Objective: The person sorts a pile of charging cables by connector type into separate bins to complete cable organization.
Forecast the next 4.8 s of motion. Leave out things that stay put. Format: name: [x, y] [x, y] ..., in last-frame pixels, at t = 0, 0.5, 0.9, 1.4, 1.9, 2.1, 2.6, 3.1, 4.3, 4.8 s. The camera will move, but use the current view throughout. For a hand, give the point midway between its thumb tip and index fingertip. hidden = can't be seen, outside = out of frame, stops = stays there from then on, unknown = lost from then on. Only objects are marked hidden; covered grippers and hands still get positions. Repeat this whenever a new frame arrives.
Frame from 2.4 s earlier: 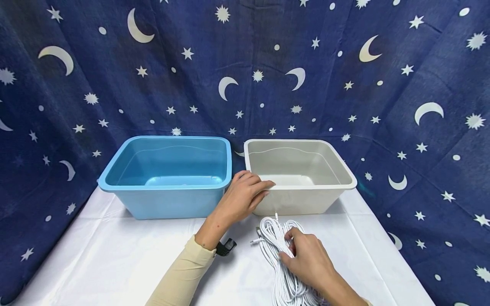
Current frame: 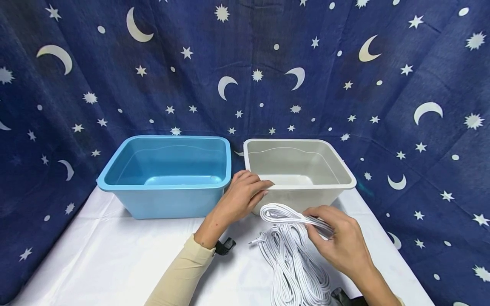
coiled white charging cable: [297, 218] [303, 187] [306, 168] [295, 167] hidden hidden hidden hidden hidden hidden
right hand: [308, 221] [315, 189] [317, 168] [306, 167] [307, 167] [308, 167] [309, 173] [312, 187] [299, 229] [296, 247]

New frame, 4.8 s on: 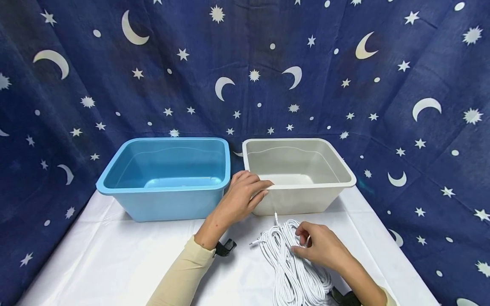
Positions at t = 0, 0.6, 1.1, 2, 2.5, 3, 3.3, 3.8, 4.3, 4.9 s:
coiled white charging cable: [297, 258] [296, 252] [296, 247] [299, 235] [303, 226] [304, 203] [304, 184] [298, 168] [295, 170] [294, 169]
right hand: [297, 246] [295, 253] [298, 251] [306, 240] [312, 229] [314, 206] [313, 188] [307, 170] [303, 171] [302, 170]

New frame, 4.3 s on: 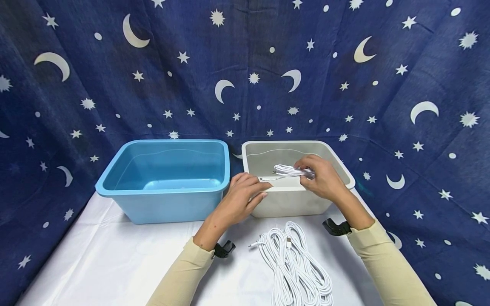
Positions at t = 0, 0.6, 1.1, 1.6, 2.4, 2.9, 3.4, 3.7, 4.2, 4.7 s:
right hand: [302, 173] [301, 172] [303, 170] [311, 173] [317, 198] [310, 213] [305, 226] [303, 239] [304, 247] [304, 245]

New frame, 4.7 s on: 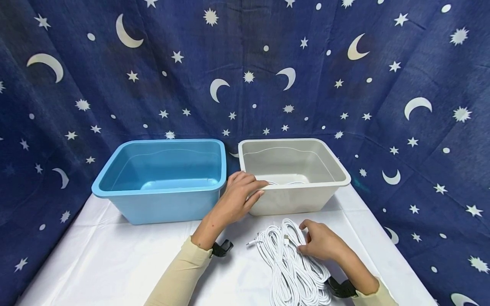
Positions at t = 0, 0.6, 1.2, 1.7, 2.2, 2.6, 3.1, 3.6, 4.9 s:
coiled white charging cable: [305, 252] [306, 242] [302, 225] [305, 197] [299, 176] [290, 167] [285, 167] hidden hidden
right hand: [301, 243] [305, 238] [307, 228] [312, 201] [308, 176] [297, 167] [293, 168] [293, 168] [307, 184]

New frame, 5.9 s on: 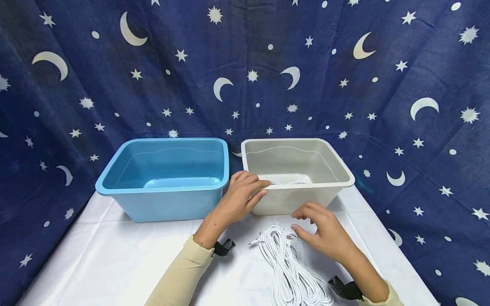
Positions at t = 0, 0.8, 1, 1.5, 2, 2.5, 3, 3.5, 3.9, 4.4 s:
coiled white charging cable: [280, 263] [280, 263] [280, 263] [280, 263] [279, 263] [279, 262] [280, 260] [285, 254] [292, 250] [297, 241]
right hand: [294, 225] [284, 250] [283, 256] [280, 264] [277, 261] [278, 257] [281, 262] [285, 253] [291, 241] [297, 237]

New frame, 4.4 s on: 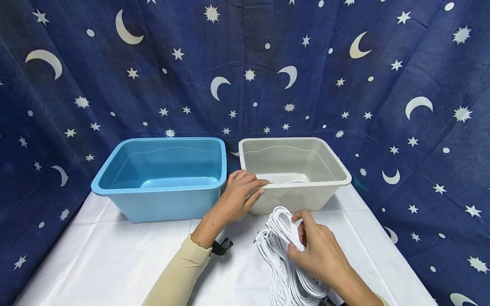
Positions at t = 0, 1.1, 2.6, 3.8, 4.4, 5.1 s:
coiled white charging cable: [295, 239] [295, 187] [280, 176] hidden hidden hidden
right hand: [294, 236] [307, 188] [292, 165] [303, 172] [305, 186] [299, 213]

